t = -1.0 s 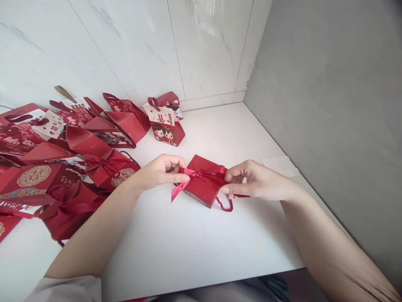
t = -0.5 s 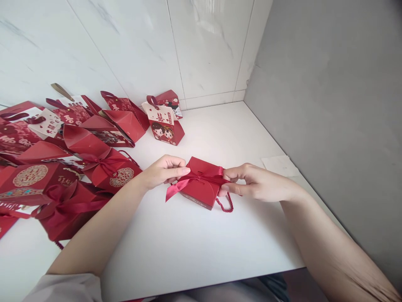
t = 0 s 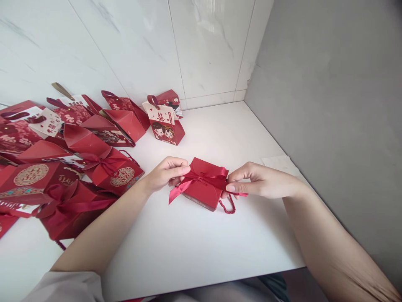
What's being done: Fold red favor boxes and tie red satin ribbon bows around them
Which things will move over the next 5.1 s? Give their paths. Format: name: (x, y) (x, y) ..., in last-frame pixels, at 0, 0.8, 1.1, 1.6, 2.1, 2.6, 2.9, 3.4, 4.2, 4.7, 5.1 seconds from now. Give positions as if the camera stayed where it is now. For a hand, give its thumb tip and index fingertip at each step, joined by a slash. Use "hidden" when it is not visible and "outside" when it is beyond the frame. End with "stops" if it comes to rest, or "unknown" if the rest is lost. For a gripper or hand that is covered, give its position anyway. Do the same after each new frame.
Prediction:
red favor box with satin bow: (204, 183) (206, 184) (208, 183) (209, 182) (211, 184) (211, 183) (212, 184) (212, 183) (211, 178) (196, 171) (196, 172)
left hand: (191, 169)/(179, 179) (187, 184)/(178, 201) (191, 187)/(183, 199) (190, 189)/(178, 198) (193, 173)/(191, 163) (200, 171)/(190, 186) (199, 173)/(189, 188) (196, 175)/(186, 189) (198, 168)/(189, 180) (190, 163)/(175, 171) (193, 162)/(173, 170)
right hand: (230, 191)/(240, 201) (219, 172)/(219, 183) (220, 170)/(227, 184) (221, 168)/(233, 183) (230, 158)/(231, 173) (224, 167)/(231, 183) (224, 169)/(230, 186) (226, 168)/(234, 183) (237, 154)/(235, 169) (219, 171)/(218, 175) (219, 175)/(225, 189)

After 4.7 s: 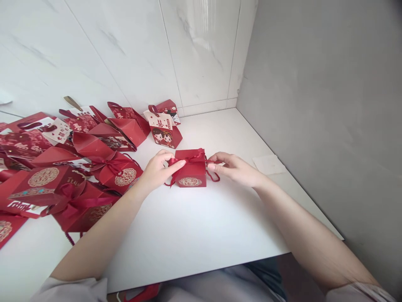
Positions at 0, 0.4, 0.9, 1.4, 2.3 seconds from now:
left hand: (186, 162)/(173, 169) (189, 161)/(172, 169) (180, 154)/(178, 168) (187, 164)/(174, 171) (188, 176)/(173, 150)
right hand: (210, 166)/(210, 172) (210, 170)/(216, 183) (194, 204)/(195, 203) (201, 194)/(197, 202) (210, 161)/(212, 163)

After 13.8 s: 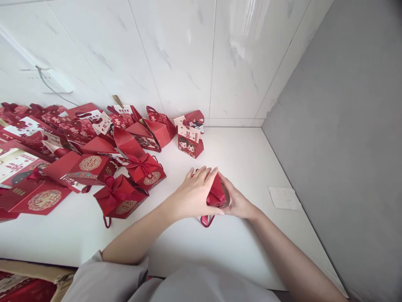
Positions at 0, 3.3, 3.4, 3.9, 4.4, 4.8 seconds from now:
red favor box with bow and gold emblem: (120, 198) (120, 198) (120, 198) (120, 198) (120, 198) (137, 185)
right hand: (215, 214)/(219, 171) (229, 202)/(225, 183) (229, 202)/(226, 183) (228, 201)/(225, 185) (225, 202)/(221, 186) (221, 200)/(218, 185)

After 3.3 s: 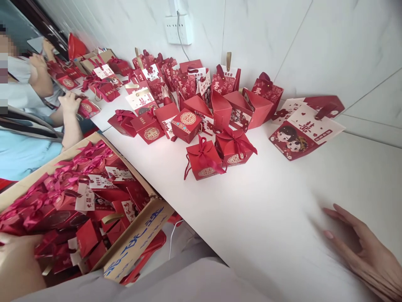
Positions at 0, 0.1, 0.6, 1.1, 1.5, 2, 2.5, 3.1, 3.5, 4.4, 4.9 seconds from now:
red favor box with bow and gold emblem: (204, 160) (204, 160) (204, 160) (204, 160) (221, 148) (254, 146) (278, 136) (277, 128) stops
red favor box with bow and gold emblem: (235, 148) (235, 148) (235, 148) (235, 148) (235, 148) (275, 126) (297, 110) (298, 106) stops
red and white cartoon couple favor box: (301, 134) (301, 134) (301, 134) (301, 134) (301, 134) (312, 124) (352, 147) (327, 165) (328, 164) stops
right hand: (329, 231)/(334, 206) (329, 231)/(334, 207) (329, 230)/(332, 208) (321, 227)/(323, 205) (319, 222)/(321, 201) (323, 124)/(348, 112) (375, 160)/(368, 156) (376, 174)/(348, 167) (352, 174)/(341, 162) stops

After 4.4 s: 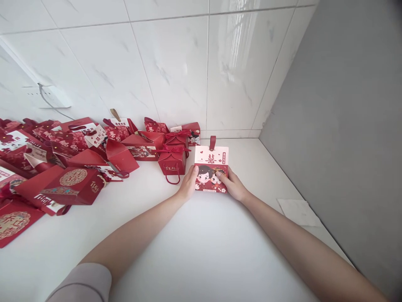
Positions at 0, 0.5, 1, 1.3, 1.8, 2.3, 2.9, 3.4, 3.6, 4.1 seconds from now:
red and white cartoon couple favor box: (211, 169) (211, 169) (212, 169) (203, 161) (212, 178) (205, 172) (205, 171) (203, 170) (209, 169) (208, 175)
left hand: (197, 166)/(203, 164) (198, 166)/(204, 164) (199, 166)/(204, 163) (189, 161)/(199, 160) unknown
right hand: (217, 172)/(215, 167) (218, 172)/(216, 166) (218, 172)/(216, 166) (220, 185)/(225, 155) (208, 204)/(209, 164) (220, 191)/(209, 164) (217, 188)/(210, 164) (211, 186)/(212, 164) (216, 177)/(219, 160) (213, 181)/(214, 165)

